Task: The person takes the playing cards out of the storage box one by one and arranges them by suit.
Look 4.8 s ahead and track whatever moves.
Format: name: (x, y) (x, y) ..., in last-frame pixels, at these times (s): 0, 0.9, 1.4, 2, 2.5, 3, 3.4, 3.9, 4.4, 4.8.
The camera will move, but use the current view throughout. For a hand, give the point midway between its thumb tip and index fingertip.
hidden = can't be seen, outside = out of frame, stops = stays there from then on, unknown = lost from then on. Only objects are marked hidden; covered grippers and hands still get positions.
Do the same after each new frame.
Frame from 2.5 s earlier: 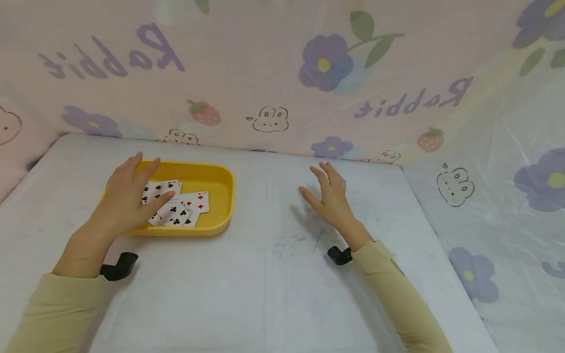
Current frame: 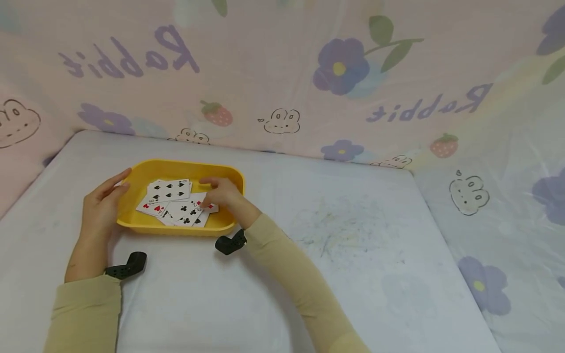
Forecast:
five of diamonds card: (203, 202) (199, 194) (197, 186) (226, 165) (255, 164) (267, 174) (271, 178) stops
right hand: (200, 194) (206, 193) (203, 176) (233, 157) (262, 157) (275, 168) (278, 171) (280, 172) (264, 164) (237, 160)

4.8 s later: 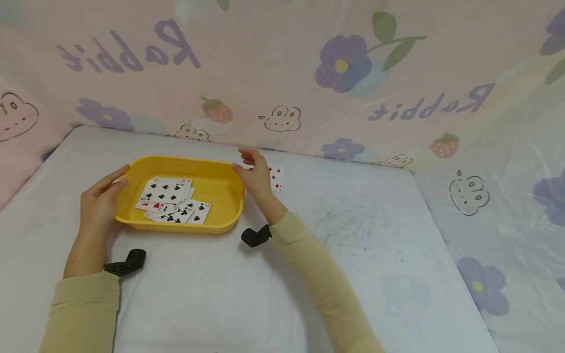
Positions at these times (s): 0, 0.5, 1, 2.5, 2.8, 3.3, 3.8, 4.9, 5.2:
six of spades card: (165, 190) (165, 190) (165, 190) (166, 190) hidden hidden hidden (201, 212) (201, 212)
right hand: (237, 158) (197, 165) (161, 178) (173, 191) (149, 187) (161, 195) (172, 203) (188, 190) (188, 189)

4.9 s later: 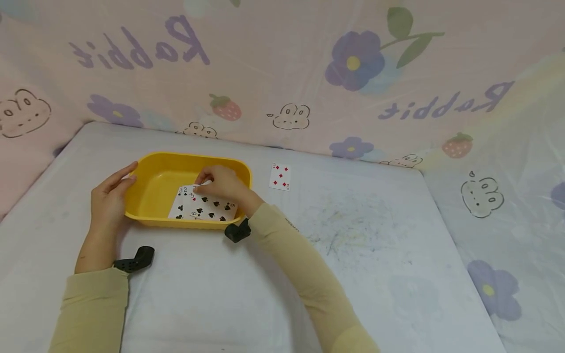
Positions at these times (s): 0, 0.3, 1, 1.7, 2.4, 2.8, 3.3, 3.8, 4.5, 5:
eight of diamonds card: hidden hidden hidden (218, 197) (210, 169) (224, 158) (243, 160) (267, 175) (279, 205) (279, 207)
right hand: (196, 188) (196, 187) (189, 194) (211, 190) (211, 160) (229, 141) (244, 142) (266, 158) (274, 193) (274, 198)

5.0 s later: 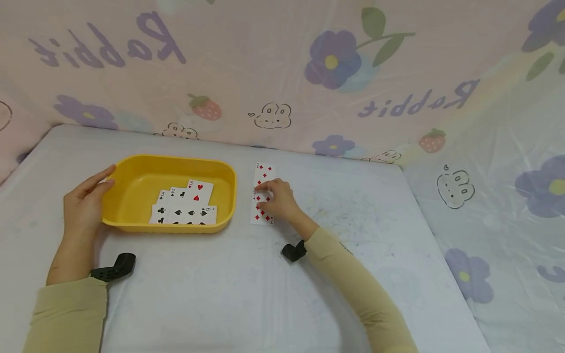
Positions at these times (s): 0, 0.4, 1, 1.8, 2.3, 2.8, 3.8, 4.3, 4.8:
six of spades card: (192, 215) (192, 215) (192, 215) (192, 215) (189, 214) (189, 214) (186, 213) (180, 190) (200, 168)
right hand: (258, 198) (247, 180) (205, 166) (188, 186) (181, 195) (176, 203) (175, 209) (187, 175) (212, 154)

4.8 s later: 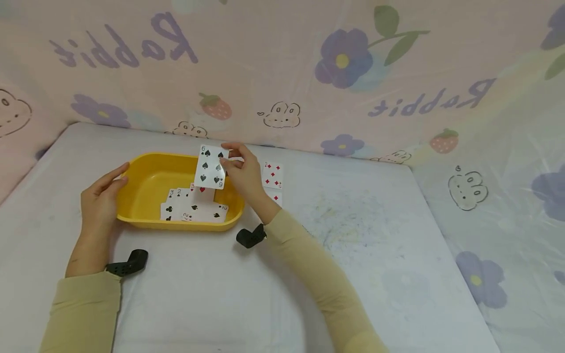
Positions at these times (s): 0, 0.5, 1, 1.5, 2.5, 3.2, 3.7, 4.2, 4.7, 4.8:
six of spades card: (211, 167) (255, 158) (288, 161) (300, 171) (298, 175) stops
right hand: (222, 152) (266, 145) (297, 152) (307, 161) (295, 161) (240, 152) (198, 167) (182, 194) (190, 208) (193, 209)

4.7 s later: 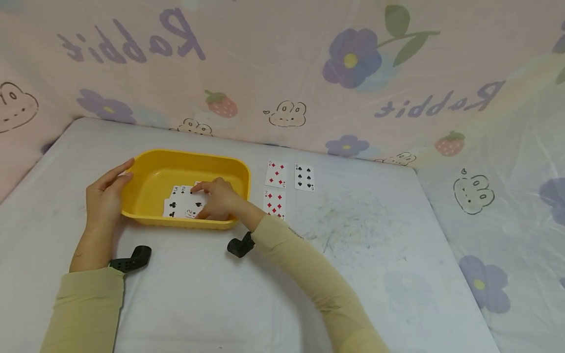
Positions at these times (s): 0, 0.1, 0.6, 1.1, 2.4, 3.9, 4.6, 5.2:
two of spades card: (205, 207) (205, 207) (211, 203) (206, 189) (273, 172) (306, 208) (303, 211) (303, 211)
right hand: (194, 206) (196, 207) (205, 198) (211, 172) (280, 161) (312, 198) (283, 176) (234, 160)

